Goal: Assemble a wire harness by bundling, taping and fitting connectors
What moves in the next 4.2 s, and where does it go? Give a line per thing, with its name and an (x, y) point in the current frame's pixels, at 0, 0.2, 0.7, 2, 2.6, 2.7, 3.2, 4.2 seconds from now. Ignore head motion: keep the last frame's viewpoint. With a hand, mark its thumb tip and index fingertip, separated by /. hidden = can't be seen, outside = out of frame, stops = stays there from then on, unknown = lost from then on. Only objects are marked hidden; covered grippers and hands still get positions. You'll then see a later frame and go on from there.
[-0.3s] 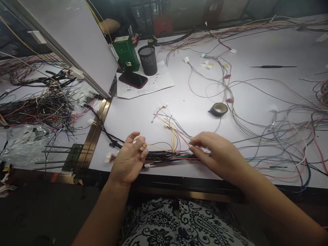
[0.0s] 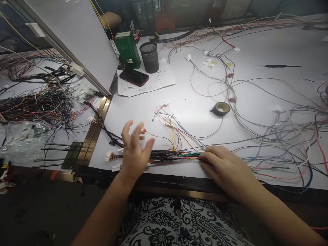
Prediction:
multicolored wire harness bundle: (182, 155) (187, 154) (191, 150) (191, 160) (188, 161) stops
left hand: (154, 143)/(148, 129) (175, 164)/(176, 156) (174, 147)/(176, 150) (173, 165)/(185, 163) (172, 164)/(183, 157) (173, 165)/(185, 160) (173, 167)/(181, 163) (179, 163)/(178, 163)
right hand: (201, 161)/(202, 161) (204, 158)/(205, 160) (214, 143)/(210, 142) (207, 171)/(200, 167) (196, 167)/(194, 169) (197, 170)/(197, 174) (194, 154)/(194, 157) (204, 151)/(207, 155)

